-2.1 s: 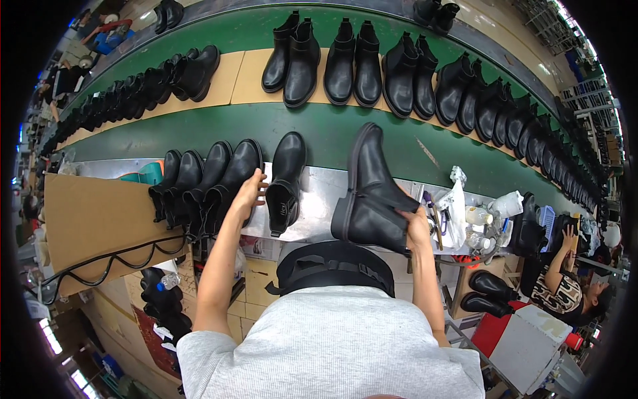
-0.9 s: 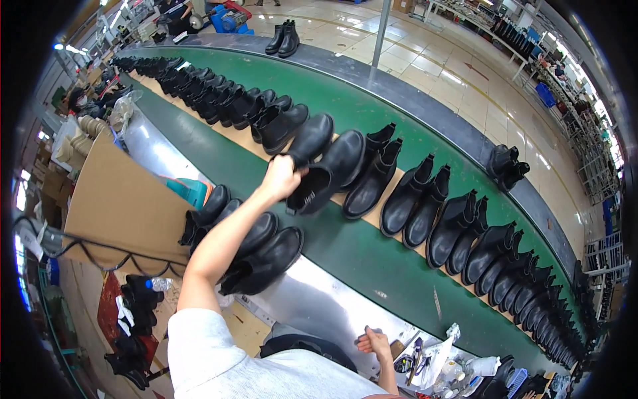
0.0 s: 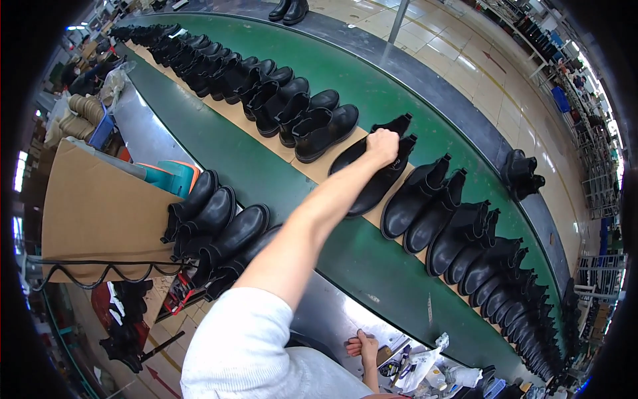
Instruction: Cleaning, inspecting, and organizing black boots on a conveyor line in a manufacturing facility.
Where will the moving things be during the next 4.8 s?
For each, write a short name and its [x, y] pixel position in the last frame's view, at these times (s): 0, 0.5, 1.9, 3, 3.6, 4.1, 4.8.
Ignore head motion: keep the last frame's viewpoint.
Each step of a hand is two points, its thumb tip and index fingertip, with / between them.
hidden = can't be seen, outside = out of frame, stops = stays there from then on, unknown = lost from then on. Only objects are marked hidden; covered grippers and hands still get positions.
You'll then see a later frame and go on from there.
black ankle boot: [327, 133] [327, 133] [360, 114] [358, 167] [347, 360] [330, 371] [348, 334]
pair of black ankle boots: [375, 168] [350, 284] [333, 299] [326, 289] stops
left hand: [389, 150]/[389, 147] [347, 315]/[349, 310] [368, 85]/[352, 72] [347, 142]/[346, 138] [354, 354]/[347, 349] [338, 372]/[322, 373] [308, 371]/[307, 358]
right hand: [361, 332]/[350, 343] [398, 326]/[394, 321] [352, 318]/[365, 303] [334, 323]/[341, 313] [404, 379]/[405, 377] [414, 374]/[414, 370] [402, 392]/[404, 388]

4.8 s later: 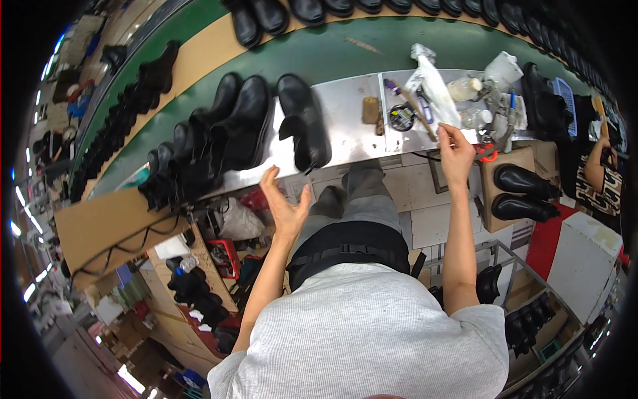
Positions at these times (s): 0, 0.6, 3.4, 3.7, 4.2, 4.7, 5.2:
white cloth: hidden [205, 322] [205, 322] [205, 322] [205, 322] [202, 333] [236, 322]
left hand: [306, 188]/[280, 171] outside unknown
right hand: [440, 131]/[440, 126] [319, 218]/[316, 216] unknown

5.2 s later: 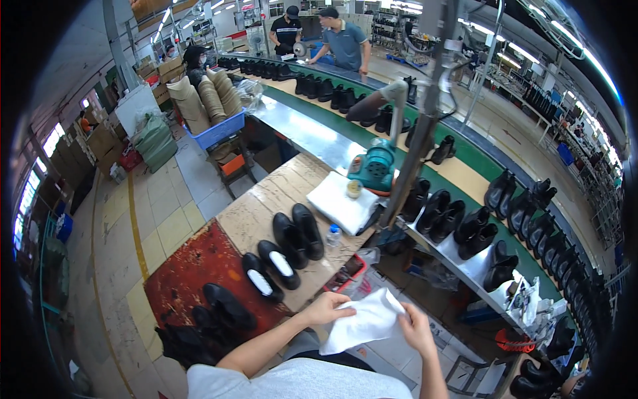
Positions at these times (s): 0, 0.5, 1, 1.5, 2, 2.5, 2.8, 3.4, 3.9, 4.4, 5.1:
black ankle boot: [500, 267] [500, 267] [500, 267] [500, 267] [500, 267] [503, 263] [514, 258] [511, 270] [513, 265] [504, 265] [496, 248]
white cloth: [365, 319] [449, 348] [517, 307] [533, 273] [559, 303] [530, 346] [522, 342] [518, 337] [536, 310] [506, 270] [497, 249]
left hand: [354, 314]/[354, 312] [450, 331]/[452, 326] [457, 317]/[454, 316] [458, 305]/[454, 303] [476, 289]/[488, 261] [489, 283]/[494, 270] [507, 257]/[504, 250] [503, 266]/[499, 259] [506, 250]/[503, 254] [506, 250]/[502, 252] [503, 233]/[496, 238]
right hand: [397, 321]/[399, 305] [461, 347]/[460, 340] [523, 318]/[528, 300] [541, 273]/[540, 279] [568, 295]/[570, 286] [541, 340]/[540, 336] [534, 332]/[531, 334] [522, 334]/[529, 329] [545, 301]/[542, 295] [502, 266]/[500, 259] [496, 243]/[488, 245]

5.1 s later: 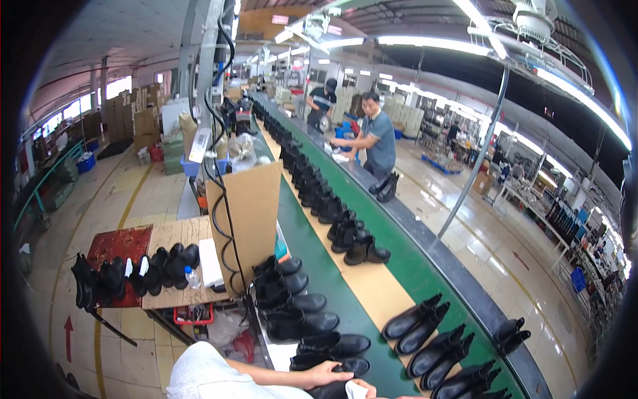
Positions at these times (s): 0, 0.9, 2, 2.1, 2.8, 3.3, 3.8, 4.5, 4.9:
black ankle boot: [334, 387] [346, 371] outside outside outside outside outside outside outside
white cloth: [356, 391] [348, 384] outside outside outside outside stops
left hand: [354, 376]/[352, 377] [350, 374]/[349, 374] outside/[342, 394] [342, 393]/[339, 389] [336, 387]/[335, 391] [337, 386]/[336, 390] [336, 386]/[334, 391] [340, 390]/[341, 393] [342, 388]/[342, 390]
right hand: [357, 384]/[347, 380] [353, 379]/[345, 377] outside/[340, 398] [345, 398]/[342, 392] outside/[337, 389] [342, 394]/[340, 391] [339, 398]/[340, 393] outside/[342, 392] outside/[342, 392]

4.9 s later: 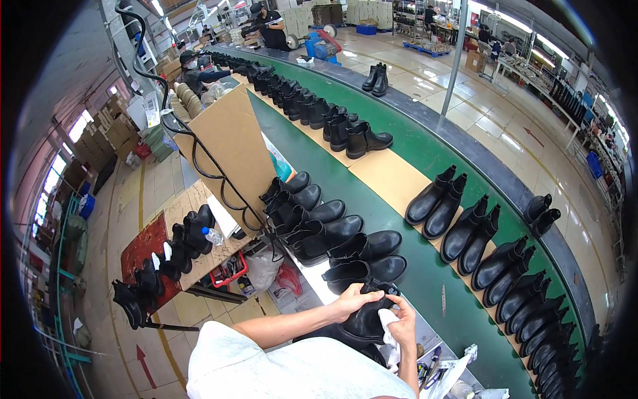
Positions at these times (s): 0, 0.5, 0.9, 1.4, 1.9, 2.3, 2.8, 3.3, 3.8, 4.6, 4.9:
white cloth: [389, 327] [388, 326] [394, 325] [388, 318] [374, 316] [375, 315] [379, 325] [378, 325] [377, 322] stops
left hand: [383, 295]/[384, 297] [383, 296]/[385, 297] [385, 296]/[386, 297] [381, 295]/[381, 296] [371, 295]/[370, 299] [374, 294]/[373, 298] [374, 294]/[374, 298] [375, 293]/[374, 299] [374, 299]/[375, 300] stops
right hand: [386, 318]/[385, 300] [382, 320]/[386, 299] [389, 306]/[387, 301] [389, 307]/[386, 301] [383, 308]/[378, 300] [384, 303]/[380, 298] [383, 306]/[380, 301] [380, 316]/[377, 304] [387, 312]/[381, 303] stops

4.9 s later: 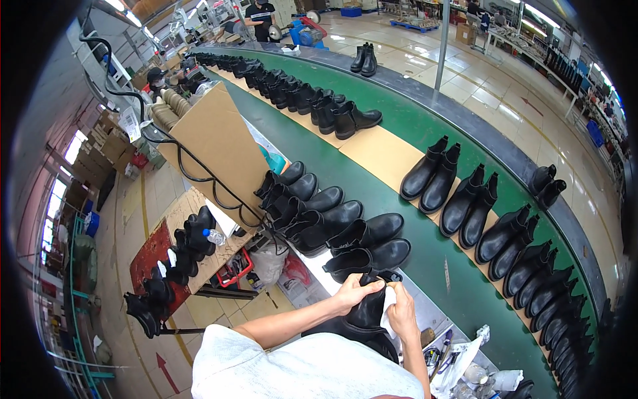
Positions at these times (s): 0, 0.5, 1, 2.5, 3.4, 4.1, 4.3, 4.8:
black ankle boot: [369, 304] [370, 305] [369, 306] [382, 317] [393, 321] [379, 298] [380, 299] [369, 301]
white cloth: [389, 307] [391, 305] [388, 305] [432, 315] stops
blue lighter: hidden hidden hidden [496, 397] [410, 322] [411, 291] [415, 300] [390, 305]
left hand: [382, 285]/[383, 286] [384, 285]/[385, 287] [384, 286]/[382, 287] [380, 283]/[379, 262] [410, 329]/[412, 311] [390, 293]/[392, 269] [389, 278]/[388, 278] [380, 276]/[380, 273]
right hand: [394, 301]/[390, 288] [395, 300]/[393, 289] [395, 300]/[392, 289] outside [406, 346]/[413, 341] [403, 309]/[407, 288] [408, 309]/[422, 287] [382, 307]/[395, 283]

